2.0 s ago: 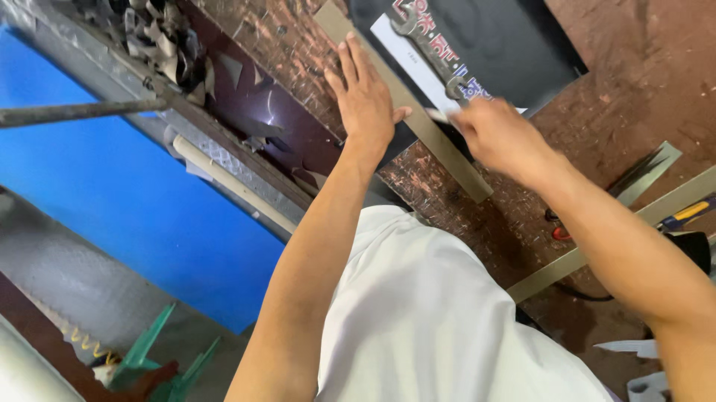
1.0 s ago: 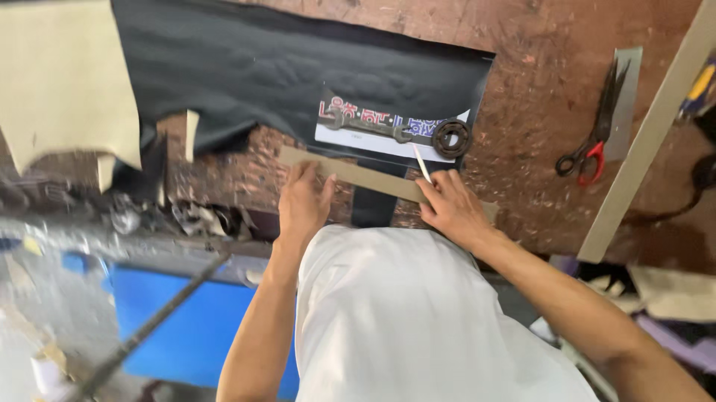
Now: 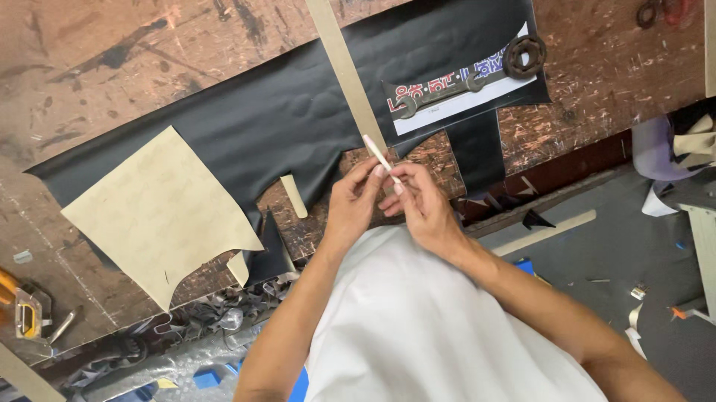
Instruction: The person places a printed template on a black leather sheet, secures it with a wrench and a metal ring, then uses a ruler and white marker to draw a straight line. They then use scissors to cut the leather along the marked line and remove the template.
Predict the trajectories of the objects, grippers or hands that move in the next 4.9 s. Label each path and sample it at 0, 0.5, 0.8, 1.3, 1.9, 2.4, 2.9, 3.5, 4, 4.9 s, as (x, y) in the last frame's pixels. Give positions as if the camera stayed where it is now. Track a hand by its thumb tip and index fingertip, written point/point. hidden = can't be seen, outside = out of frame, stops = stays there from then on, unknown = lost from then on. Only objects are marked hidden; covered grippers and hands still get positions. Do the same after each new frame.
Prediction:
white marking pencil: (383, 161) (390, 177) (388, 181) (399, 180) (405, 181) (414, 183) (421, 207) (424, 192) (421, 195) (352, 194)
left hand: (381, 171)/(386, 156) (394, 182)/(395, 163) (400, 179)/(399, 165) (405, 179)/(407, 168) (407, 183)/(411, 172) (414, 188)/(419, 175) (427, 200)/(437, 181) (410, 189)/(414, 180) (407, 192)/(410, 187) (332, 191)/(334, 185)
right hand: (397, 189)/(392, 171) (415, 166)/(409, 158) (408, 171)/(405, 170) (413, 176)/(412, 174) (421, 177)/(416, 173) (425, 181)/(421, 177) (470, 238)/(480, 236) (426, 204)/(421, 191) (423, 206)/(418, 192) (379, 201)/(376, 199)

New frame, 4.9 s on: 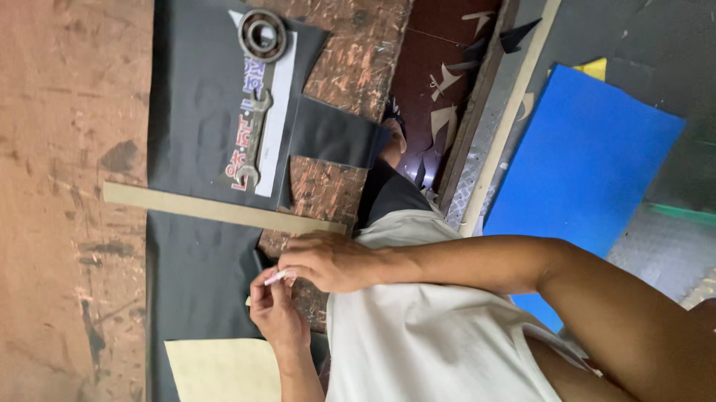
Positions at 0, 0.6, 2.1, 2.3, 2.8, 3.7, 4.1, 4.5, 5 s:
white marking pencil: (280, 275) (298, 238) (464, 162) (452, 168) (387, 198) (337, 240) (346, 224) (365, 193) (347, 204)
thin white paper strip: hidden hidden (376, 153) (365, 159) (303, 193) (270, 278) (274, 259) (234, 297) hidden
left hand: (276, 275)/(274, 269) (283, 240)/(282, 233) (319, 162)/(317, 162) (307, 163)/(305, 163) (258, 190)/(256, 189) (236, 320)/(235, 318) (232, 312)/(232, 311) (255, 301)/(252, 298) (257, 243)/(237, 236)
right hand: (285, 276)/(285, 273) (297, 250)/(297, 234) (461, 169)/(454, 155) (460, 167)/(443, 162) (382, 213)/(377, 191) (324, 236)/(313, 236) (338, 220)/(325, 213) (343, 184)/(330, 182) (335, 223)/(334, 207)

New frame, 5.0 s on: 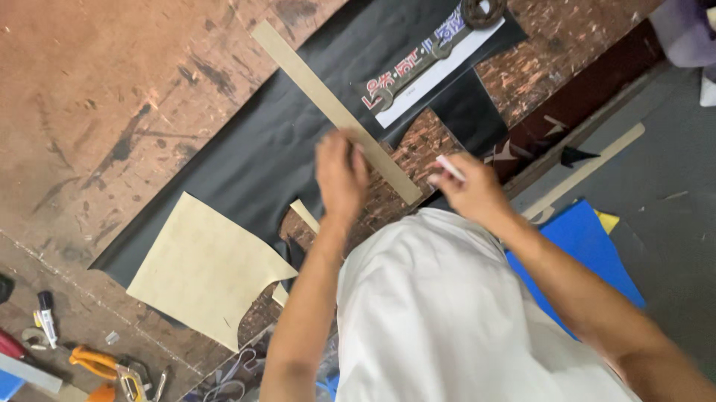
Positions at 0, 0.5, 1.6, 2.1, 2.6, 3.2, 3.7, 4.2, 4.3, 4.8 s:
white marking pencil: (452, 170) (418, 191) (422, 190) (422, 189) (422, 190) (428, 181) (406, 153) (397, 154) stops
left hand: (363, 152)/(355, 134) (366, 148)/(323, 100) (375, 151)/(337, 100) stops
right hand: (432, 179)/(437, 166) (404, 209)/(421, 186) (406, 207)/(423, 185) (406, 207)/(423, 185) (406, 207)/(423, 186) (425, 192)/(422, 167) (407, 158)/(403, 143) (401, 161)/(395, 145) stops

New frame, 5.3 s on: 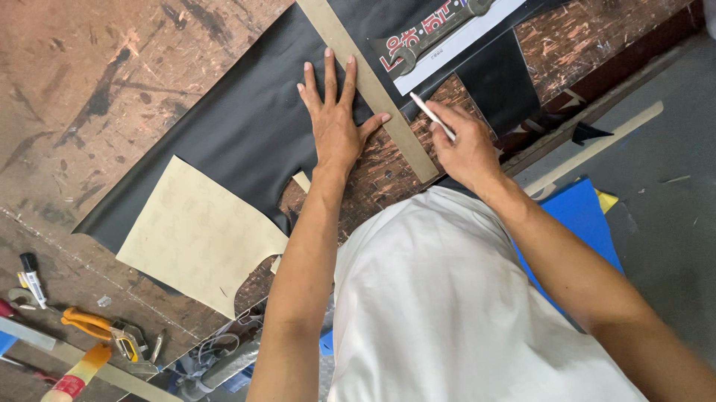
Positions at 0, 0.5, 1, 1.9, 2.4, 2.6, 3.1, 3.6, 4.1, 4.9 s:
short tan ruler strip: (364, 74) (363, 74) (363, 73) (352, 52) (338, 81) (340, 45) outside outside stops
white marking pencil: (433, 116) (423, 120) (368, 46) (542, 107) outside outside stops
left hand: (391, 121)/(351, 57) (392, 120)/(351, 57) (392, 118)/(352, 52) (383, 78)/(335, 47) (341, 98)/(321, 84) (319, 58)/(302, 54) outside (515, 45)/(509, 39) (573, 1)/(574, 1) outside
right hand: (431, 126)/(427, 103) (426, 129)/(418, 107) (383, 60)/(370, 41) (547, 114)/(543, 104) outside outside outside outside outside outside

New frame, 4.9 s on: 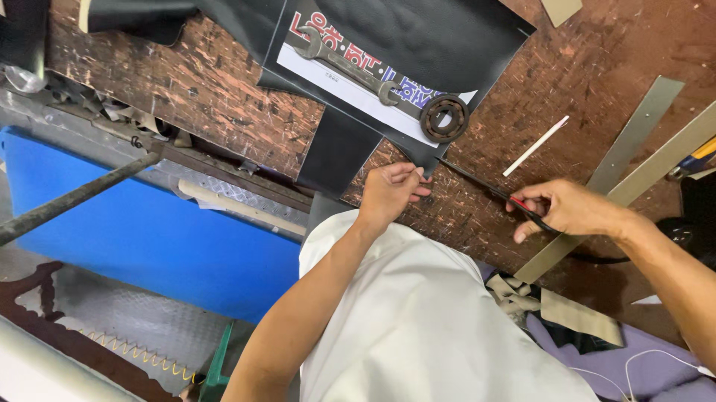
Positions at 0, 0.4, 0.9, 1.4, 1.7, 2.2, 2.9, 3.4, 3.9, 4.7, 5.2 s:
red and black scissors: (498, 194) (498, 185) (498, 187) (494, 187) (495, 187) (488, 185) (476, 181) (460, 175) (446, 168) (415, 154) (397, 142)
left hand: (420, 171)/(425, 172) (421, 177)/(423, 177) (421, 178)/(424, 181) (420, 179)/(424, 181) (421, 179)/(425, 182) (422, 178)/(425, 184) (423, 178)/(426, 183) (424, 181)/(427, 186) (425, 182)/(428, 187) (426, 189)/(427, 193) (423, 190)/(423, 193)
right hand: (512, 240)/(512, 216) (514, 229)/(518, 202) (512, 229)/(518, 203) (509, 231)/(514, 203) (508, 229)/(518, 206) (500, 227)/(511, 204) (487, 223)/(488, 199) (472, 217)/(476, 196) (456, 211)/(464, 191) (423, 198)/(433, 179) (404, 183)/(414, 166)

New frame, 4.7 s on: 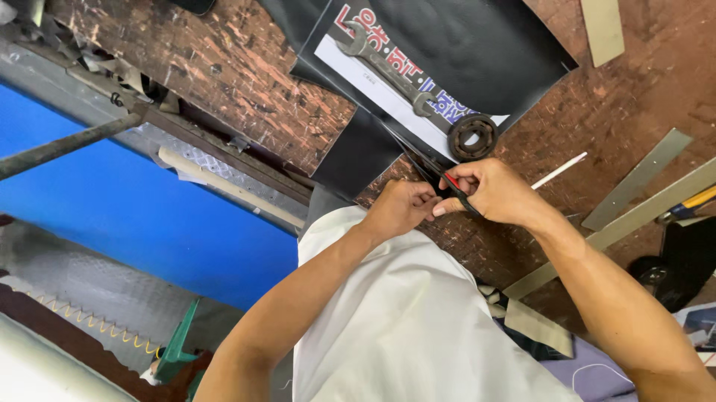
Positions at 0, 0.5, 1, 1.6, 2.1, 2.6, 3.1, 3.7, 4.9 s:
red and black scissors: (434, 168) (418, 153) (403, 138) (380, 122) (367, 121) (350, 177) (278, 140) (261, 128) (279, 96)
black leather offcut with beige backing: (362, 154) (357, 155) (357, 156) (351, 159) (355, 172) (179, 107) stops
left hand: (438, 202)/(437, 206) (435, 203)/(434, 206) (438, 205)/(434, 208) (437, 208)/(434, 207) (429, 211)/(426, 207) (206, 122)/(207, 122) (286, 19)/outside (282, 33)/outside (278, 35)/(265, 1)
right hand: (437, 213)/(448, 195) (422, 197)/(433, 180) (404, 179)/(414, 165) (380, 166)/(393, 148) (368, 169)/(383, 148) (338, 217)/(348, 202) (236, 175)/(250, 163) (214, 144)/(232, 143) (226, 111)/(246, 112)

